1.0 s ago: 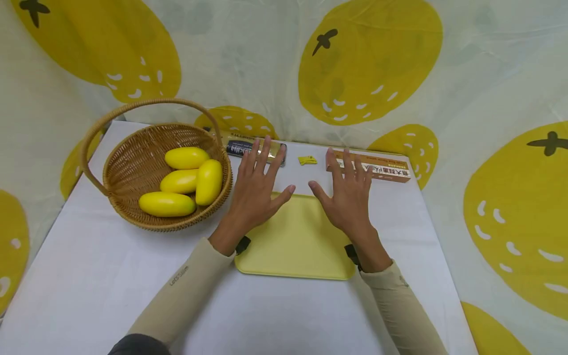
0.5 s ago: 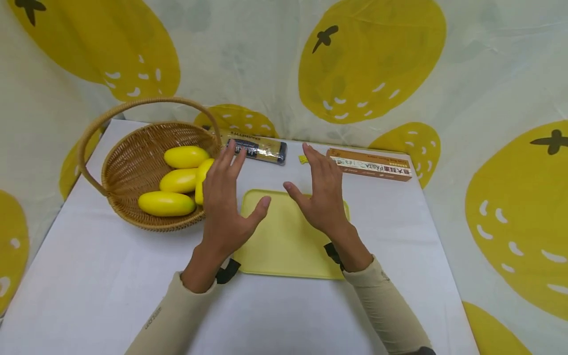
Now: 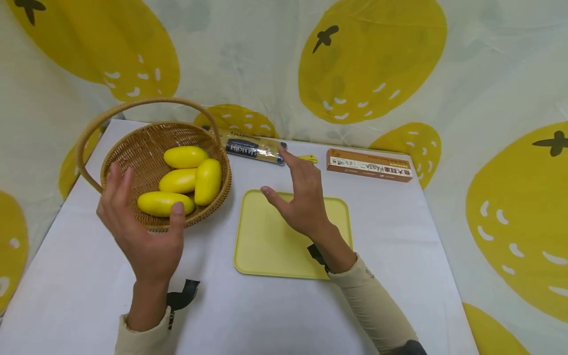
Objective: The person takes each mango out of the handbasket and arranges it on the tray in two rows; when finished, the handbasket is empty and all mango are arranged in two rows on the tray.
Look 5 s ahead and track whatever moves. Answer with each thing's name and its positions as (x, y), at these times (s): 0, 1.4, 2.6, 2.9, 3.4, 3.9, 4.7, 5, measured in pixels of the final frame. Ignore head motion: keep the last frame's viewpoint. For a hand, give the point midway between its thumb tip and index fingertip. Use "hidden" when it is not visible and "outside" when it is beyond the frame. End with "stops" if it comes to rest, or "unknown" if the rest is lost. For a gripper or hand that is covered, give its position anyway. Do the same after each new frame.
left hand: (156, 188) (135, 206) (142, 214) stops
right hand: (275, 169) (197, 181) (160, 202) (161, 204) (160, 206) (157, 210) (156, 199) (162, 197)

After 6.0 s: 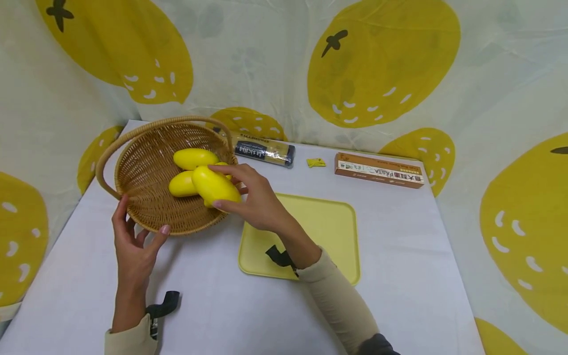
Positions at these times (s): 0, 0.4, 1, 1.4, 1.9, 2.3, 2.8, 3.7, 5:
yellow mango: (216, 187) (234, 187) (261, 189) (268, 196) (266, 201) (264, 203) (260, 205) stops
right hand: (217, 186) (237, 184) (265, 186) (272, 195) (272, 201) (272, 201) (272, 198) (221, 180) (212, 188)

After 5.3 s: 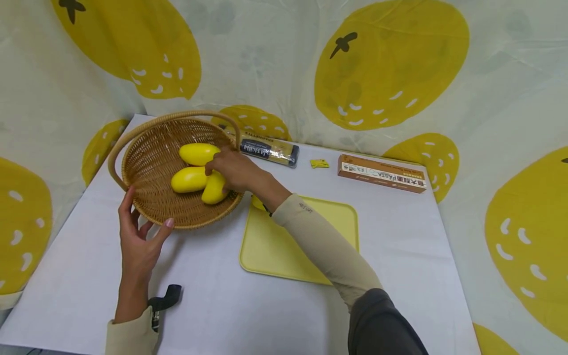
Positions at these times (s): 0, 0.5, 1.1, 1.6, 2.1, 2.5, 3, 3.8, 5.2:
yellow mango: (217, 184) (212, 183) (209, 181) (216, 177) (237, 174) (259, 177) (286, 181) (318, 199) (324, 205)
right hand: (218, 186) (214, 185) (211, 182) (219, 178) (244, 172) (268, 175) (296, 180) (327, 196) (331, 193)

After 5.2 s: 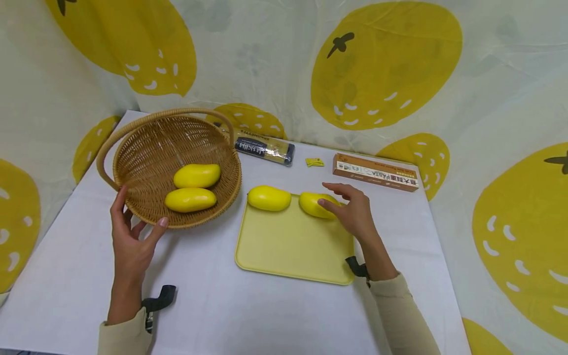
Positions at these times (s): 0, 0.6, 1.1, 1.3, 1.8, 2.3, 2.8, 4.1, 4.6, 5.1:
yellow mango: (191, 199) (191, 199) (191, 199) (191, 199) (191, 199) (191, 199) (189, 198) (181, 199) (183, 187) (193, 185)
right hand: (327, 192) (285, 187) (244, 185) (227, 188) (199, 190) (182, 193) (182, 198) (176, 196) (181, 183) (193, 179)

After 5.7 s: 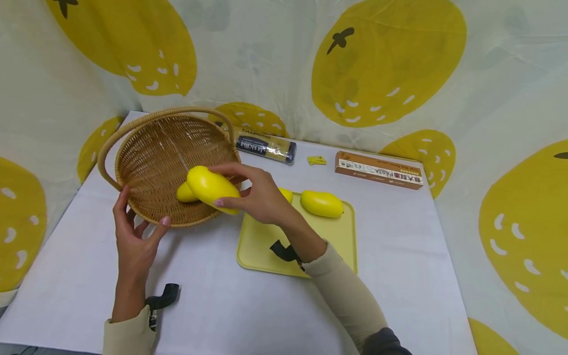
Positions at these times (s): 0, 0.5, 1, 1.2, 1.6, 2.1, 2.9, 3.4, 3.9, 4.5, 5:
yellow mango: (214, 190) (235, 201) (252, 213) (256, 220) (260, 230) (263, 235) (260, 238) stops
right hand: (217, 187) (238, 200) (256, 212) (259, 219) (263, 229) (265, 234) (264, 237) (254, 214) (221, 196) (194, 186) (185, 183)

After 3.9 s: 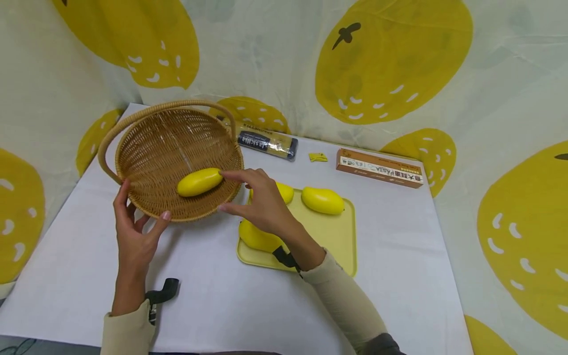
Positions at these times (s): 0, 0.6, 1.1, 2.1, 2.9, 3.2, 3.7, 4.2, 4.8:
yellow mango: (200, 181) (200, 181) (198, 180) (197, 183) (188, 181) (186, 178) (190, 175) (199, 176) (228, 186)
right hand: (224, 192) (196, 181) (187, 178) (192, 184) (185, 181) (184, 177) (187, 174) (196, 175) (226, 183)

